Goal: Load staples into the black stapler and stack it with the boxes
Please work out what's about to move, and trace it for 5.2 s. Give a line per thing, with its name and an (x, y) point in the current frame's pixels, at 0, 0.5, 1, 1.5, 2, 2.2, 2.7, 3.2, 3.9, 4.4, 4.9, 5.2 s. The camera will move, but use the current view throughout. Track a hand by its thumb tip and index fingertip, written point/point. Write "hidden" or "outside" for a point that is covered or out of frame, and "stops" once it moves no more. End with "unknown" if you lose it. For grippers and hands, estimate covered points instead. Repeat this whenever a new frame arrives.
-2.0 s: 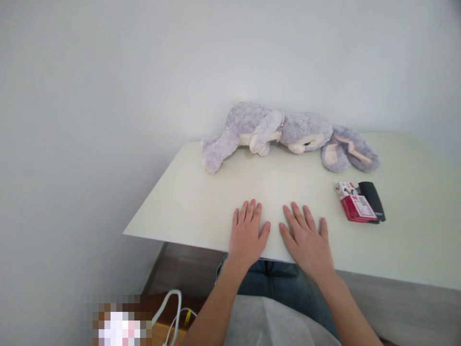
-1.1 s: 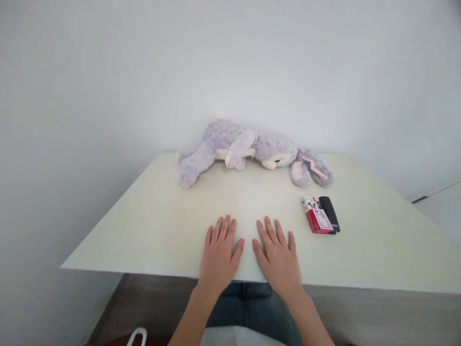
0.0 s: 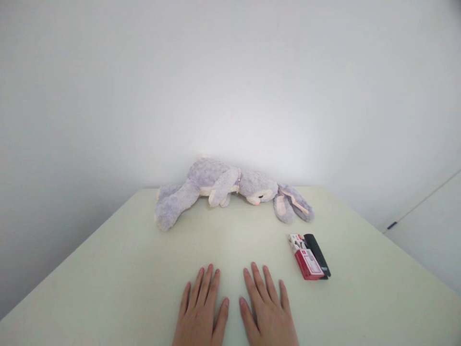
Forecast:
black stapler: (318, 255) (318, 255) (318, 255) (318, 255) (291, 259) (248, 276) (256, 279) (255, 278) (263, 282) (228, 281) (250, 279) (249, 278)
small white box with black picture: (297, 242) (297, 242) (297, 242) (297, 242) (273, 244) (234, 259) (223, 252) stops
red and grey staple box: hidden hidden hidden hidden hidden hidden (218, 296) (213, 306) (215, 303) (231, 322) (234, 314) (236, 314)
pink-bordered white box: (310, 263) (310, 263) (310, 263) (310, 263) (283, 268) (237, 287) (211, 294) (175, 295) (172, 292) stops
left hand: (223, 302)/(221, 272) (222, 302)/(221, 273) (222, 302)/(221, 272) (271, 280)/(273, 269) (276, 248)/(279, 258) (231, 261)/(238, 272) (215, 291)/(210, 272) (183, 293)/(189, 276) (219, 300)/(216, 278) (228, 333)/(229, 291) (214, 329)/(223, 303) (225, 332)/(227, 304)
right hand: (244, 300)/(245, 270) (244, 299)/(245, 270) (245, 299)/(245, 270) (309, 274)/(305, 256) (292, 256)/(284, 257) (251, 273)/(246, 271) (255, 270)/(256, 264) (253, 272)/(255, 265) (267, 289)/(262, 272) (225, 281)/(230, 273) (282, 278)/(277, 287) (243, 303)/(249, 320)

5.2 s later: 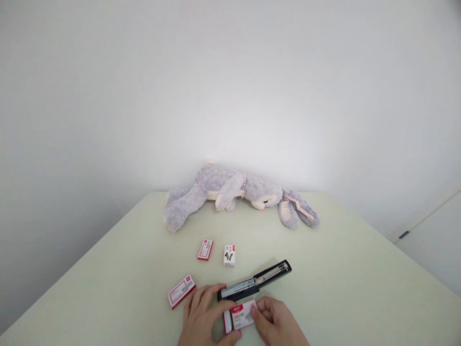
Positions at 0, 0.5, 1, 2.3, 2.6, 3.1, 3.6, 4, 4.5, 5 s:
black stapler: (254, 282) (254, 282) (254, 282) (254, 282) (255, 282) (232, 280) (244, 275) (248, 273) (245, 267) (221, 286)
small white box with black picture: (229, 256) (229, 256) (229, 256) (229, 256) (229, 256) (229, 256) (229, 256) (229, 256) (230, 255) (209, 273)
red and grey staple box: (241, 316) (234, 317) (226, 321) (242, 314) (243, 315) (243, 315) (221, 297) (204, 283) (229, 280) (208, 296)
pink-bordered white box: (205, 249) (205, 249) (205, 249) (205, 249) (205, 249) (205, 249) (205, 249) (205, 249) (219, 255) (198, 269)
right hand: (248, 306)/(253, 322) (238, 292)/(234, 295) (223, 294)/(220, 295) (258, 311)/(261, 323) (279, 285)/(276, 277) (230, 292)/(236, 284) (244, 281)/(246, 279) (252, 279)/(250, 278) (240, 257)/(245, 263) (219, 324)/(215, 285)

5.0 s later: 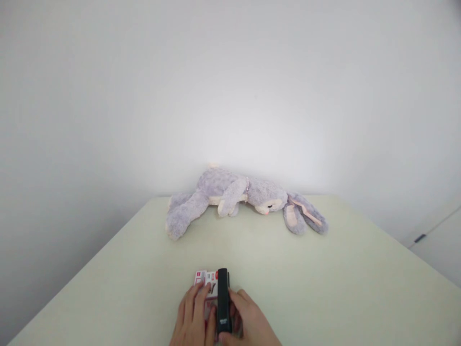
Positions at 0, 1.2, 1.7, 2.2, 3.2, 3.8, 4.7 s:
black stapler: (224, 301) (177, 284) stops
small white box with black picture: (212, 284) (169, 272) stops
red and grey staple box: (210, 311) hidden (161, 300) stops
pink-bordered white box: (200, 280) (156, 275) (159, 271) stops
left hand: (207, 311)/(209, 287) (179, 308)/(181, 285) (244, 307)/(244, 278) (244, 307)/(243, 278) (243, 306)/(242, 278) (242, 305)/(242, 277) (248, 310)/(244, 277)
right hand: (223, 345)/(218, 299) (238, 308)/(237, 272) (259, 301)/(260, 273) stops

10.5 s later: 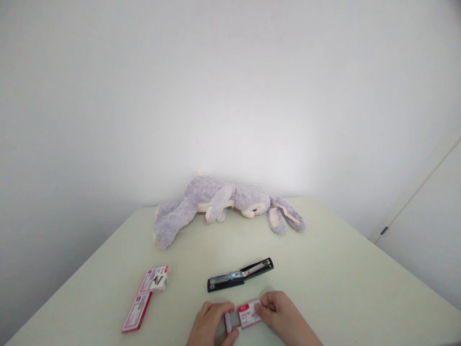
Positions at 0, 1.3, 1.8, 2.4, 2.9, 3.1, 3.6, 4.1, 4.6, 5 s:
black stapler: (241, 276) (241, 276) (245, 280) (249, 288) (251, 289) (251, 289) (233, 294) (249, 292) stops
red and grey staple box: (246, 315) (247, 327) (227, 325) stops
silver strip of staples: hidden (256, 312) (240, 303) (233, 295) hidden hidden hidden hidden hidden hidden
right hand: (255, 305)/(263, 316) (262, 337)/(256, 324) (242, 312)/(234, 310) (238, 302)/(232, 297) (258, 301)/(259, 306) (262, 287)/(259, 282) (241, 305)/(240, 299) (257, 285)/(256, 287) (265, 282)/(263, 292) (260, 283)/(261, 290)

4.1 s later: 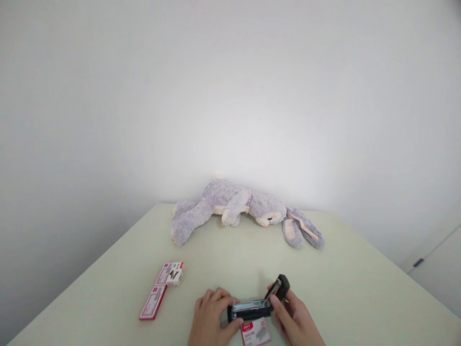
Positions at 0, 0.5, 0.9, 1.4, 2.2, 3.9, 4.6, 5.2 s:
black stapler: (262, 304) (265, 302) (265, 302) (249, 302) (259, 288) (254, 304) stops
pink-bordered white box: (153, 303) (153, 303) (153, 303) (153, 303) (153, 303) (190, 327) (243, 319) (243, 319)
pink-bordered white box: (164, 275) (164, 275) (164, 275) (164, 275) (164, 275) (164, 275) (164, 275) (189, 326)
left hand: (242, 322)/(241, 306) (235, 321)/(235, 312) (233, 322)/(233, 302) (233, 321)/(232, 303) (236, 318)/(246, 307) outside/(200, 307) (226, 308)/(227, 280) (185, 338)/(195, 302)
right hand: (272, 297)/(269, 300) (280, 296)/(277, 307) (275, 296)/(275, 304) (257, 305)/(262, 303) (264, 298)/(268, 293) (256, 310)/(254, 304) (256, 313)/(253, 306) (255, 313)/(253, 308)

